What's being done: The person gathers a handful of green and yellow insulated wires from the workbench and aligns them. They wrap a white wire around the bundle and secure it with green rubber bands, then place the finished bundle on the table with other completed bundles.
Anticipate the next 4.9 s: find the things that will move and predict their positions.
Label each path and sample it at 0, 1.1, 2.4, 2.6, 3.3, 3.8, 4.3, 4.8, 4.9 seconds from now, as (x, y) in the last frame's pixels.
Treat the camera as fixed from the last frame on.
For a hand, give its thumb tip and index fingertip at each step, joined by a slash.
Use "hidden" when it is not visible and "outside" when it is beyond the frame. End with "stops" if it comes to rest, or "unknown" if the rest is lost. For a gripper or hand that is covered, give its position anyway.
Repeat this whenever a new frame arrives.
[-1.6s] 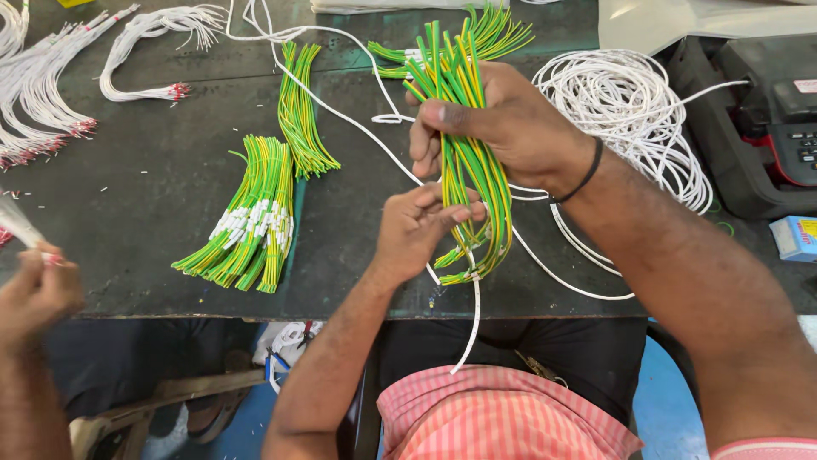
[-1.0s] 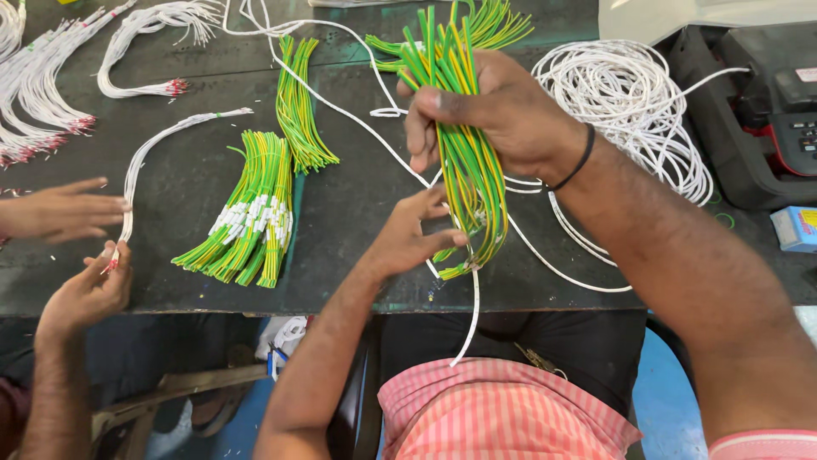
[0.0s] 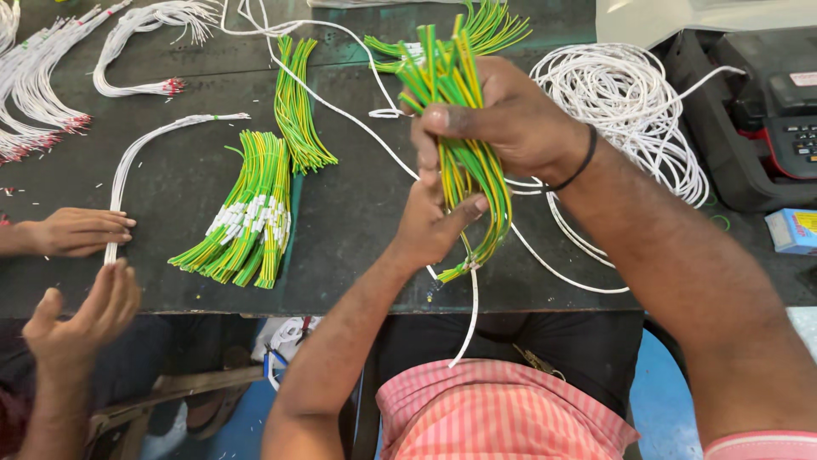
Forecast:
handful of green and yellow wires: (467, 153) (445, 160) (443, 157) (436, 161) (438, 167) (440, 169) (437, 138) stops
left hand: (486, 202)/(486, 169) (456, 206)/(452, 185) (468, 234)/(460, 176) (461, 213)/(459, 181) (473, 229)/(474, 210) (469, 223)/(465, 194) (445, 215)/(432, 182) (431, 251)/(433, 245) (420, 246)/(417, 229)
right hand: (430, 117)/(410, 117) (391, 112)/(383, 113) (390, 105)/(388, 115) (378, 117)/(380, 138) (382, 105)/(365, 103) (383, 113)/(377, 113) (410, 37)/(412, 58) (444, 24)/(446, 50) (437, 21)/(440, 52)

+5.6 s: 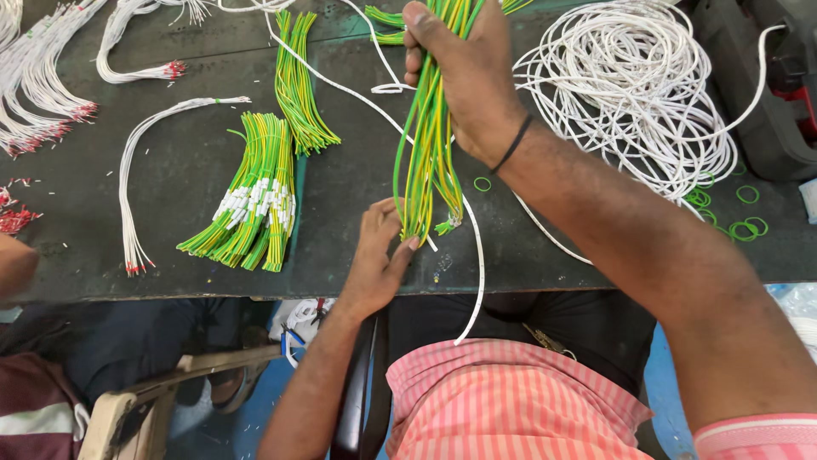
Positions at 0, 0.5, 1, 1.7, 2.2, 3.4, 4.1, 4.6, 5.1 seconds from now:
handful of green and yellow wires: (430, 121) (439, 113) (458, 104) (433, 214) (429, 225) (458, 240) (422, 212) (461, 166) (458, 171)
left hand: (416, 246)/(411, 209) (464, 230)/(461, 195) (466, 202)/(465, 226) (404, 238)/(388, 207) (489, 223)/(472, 212) (564, 290)/(553, 284) (408, 179)/(441, 155) (484, 127)/(480, 134) (490, 142)/(473, 164)
right hand: (412, 10)/(417, 32) outside/(434, 5) (414, 131)/(423, 137) (575, 87)/(525, 151) (552, 137)/(515, 152) (494, 204)/(447, 249) (451, 284)/(464, 285) (476, 243)/(502, 259) (487, 258)/(510, 262)

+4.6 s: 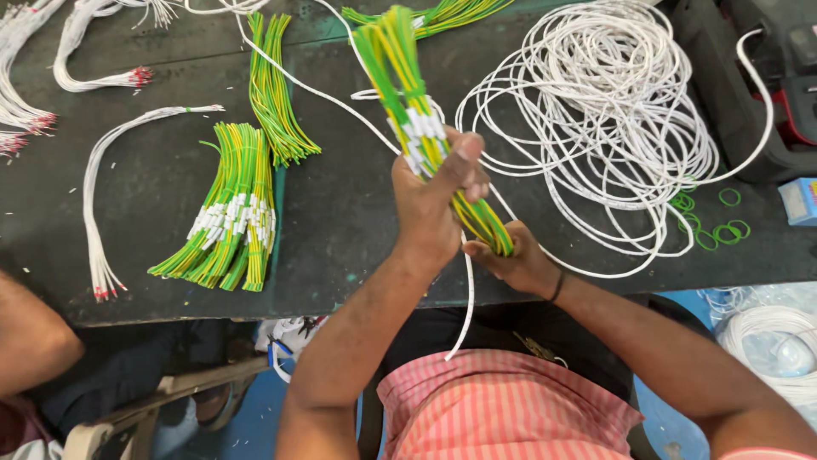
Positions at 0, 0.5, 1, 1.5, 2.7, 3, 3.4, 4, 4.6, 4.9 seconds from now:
handful of green and yellow wires: (447, 176) (445, 181) (438, 195) (437, 259) (383, 248) (382, 248) (380, 250) (383, 251) (390, 249) (396, 250)
left hand: (470, 140)/(466, 146) (478, 158)/(460, 179) (469, 192)/(446, 208) (400, 204)/(367, 165) (453, 234)/(432, 236) (453, 238)/(433, 238) (454, 242)/(432, 244) (469, 244)/(456, 233) (463, 255)/(467, 241) (461, 259)/(469, 245)
right hand: (464, 251)/(491, 267) (475, 266)/(499, 269) (486, 280)/(487, 267) (512, 266)/(521, 257) (463, 284)/(470, 261) (502, 247)/(500, 228) (501, 253)/(483, 237) (496, 228)/(496, 227) (495, 236)/(494, 236) (502, 248)/(507, 245)

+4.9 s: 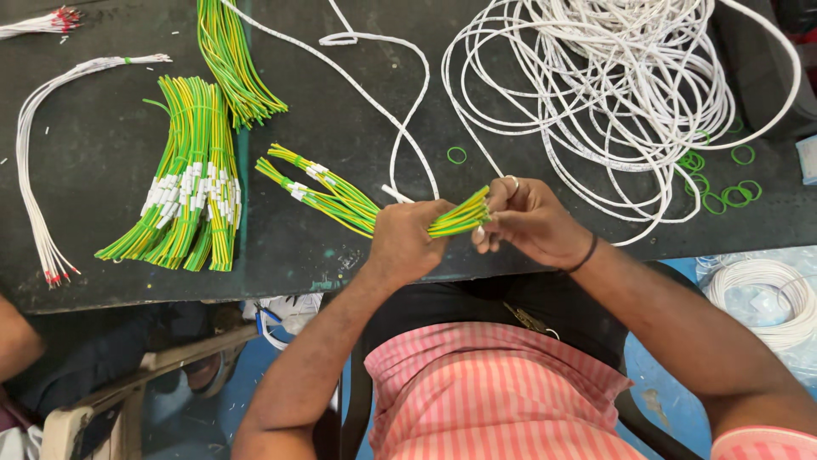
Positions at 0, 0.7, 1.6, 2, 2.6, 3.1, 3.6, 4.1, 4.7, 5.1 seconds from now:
handful of green and yellow wires: (379, 221) (363, 223) (371, 229) (388, 230) (364, 212) (367, 213) stops
short white sleeve piece: hidden hidden hidden (449, 198) (514, 174) (487, 222) (498, 217) (513, 204) (509, 195) (498, 217)
left hand: (449, 230)/(458, 214) (434, 238)/(443, 216) (435, 251)/(453, 232) (460, 262)/(477, 230) (435, 212)/(435, 190) (435, 217)/(438, 191) (430, 218)/(432, 195) (434, 225)/(439, 202) (439, 228)/(445, 204) (440, 221)/(441, 202)
right hand: (494, 217)/(498, 214) (533, 238)/(522, 224) (438, 204)/(422, 196) (463, 201)/(452, 193) (524, 179)/(509, 168) (487, 228)/(476, 217) (488, 224)/(482, 212) (506, 204)/(509, 198) (510, 207)/(500, 196) (511, 203)/(496, 194)

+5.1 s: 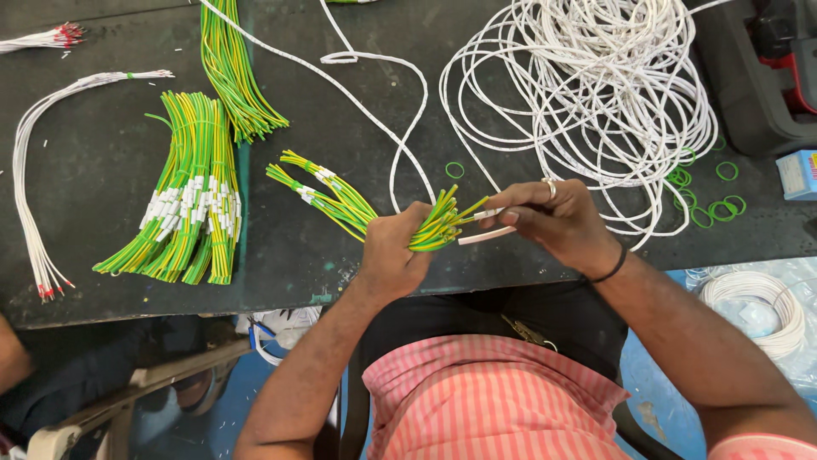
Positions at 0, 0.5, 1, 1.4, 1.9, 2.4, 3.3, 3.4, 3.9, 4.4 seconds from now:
handful of green and yellow wires: (370, 227) (377, 232) (377, 231) (378, 232) (380, 232) (383, 240) (368, 226) (368, 225) (372, 228) (377, 231)
short white sleeve piece: (495, 230) (497, 193) (504, 221) (492, 227) (489, 238) (463, 219) (503, 254) (508, 247) (497, 243) (488, 251)
left hand: (439, 234)/(440, 215) (447, 242)/(442, 231) (450, 247)/(436, 241) (448, 252)/(446, 233) (443, 247)/(439, 223) (453, 270)/(464, 242) (444, 238)/(430, 236) (445, 240)/(432, 237) (448, 253)/(449, 239) (442, 250)/(450, 232)
right hand: (508, 216)/(493, 207) (506, 202)/(494, 188) (514, 214)/(507, 211) (506, 225)/(500, 218) (484, 235)/(478, 208) (482, 215)/(479, 204) (495, 234)/(491, 229) (494, 227)/(489, 216) (490, 226)/(478, 211) (479, 245)/(476, 229)

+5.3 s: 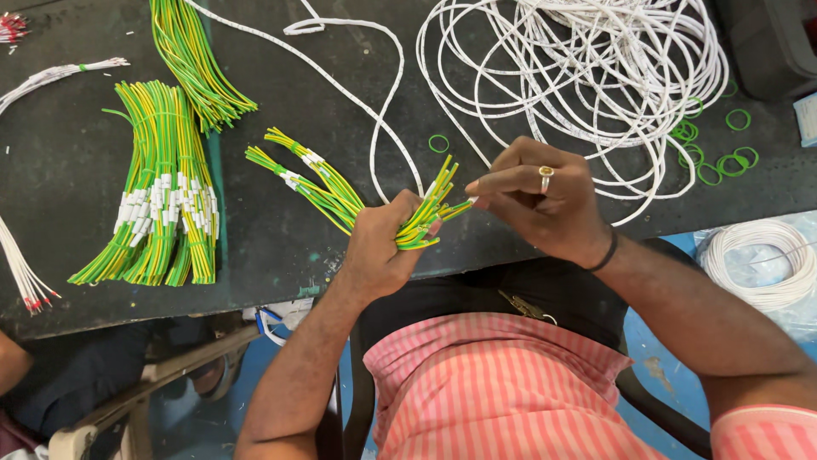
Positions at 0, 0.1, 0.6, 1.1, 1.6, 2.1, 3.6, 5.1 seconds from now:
short white sleeve piece: (483, 199) (482, 199) (508, 202) (510, 168) (494, 182) (481, 186) (509, 174) hidden
left hand: (438, 222)/(422, 219) (437, 223)/(424, 219) (434, 229)/(439, 209) (441, 224)/(429, 218) (443, 228)/(436, 217) (444, 228)/(437, 217) (444, 234)/(441, 224) (442, 243)/(451, 217)
right hand: (483, 200)/(475, 190) (479, 201)/(475, 189) (463, 215)/(472, 200) (517, 174)/(505, 151) (502, 189)/(494, 183) (489, 185)/(482, 174) (509, 182)/(497, 168) (486, 209)/(473, 195)

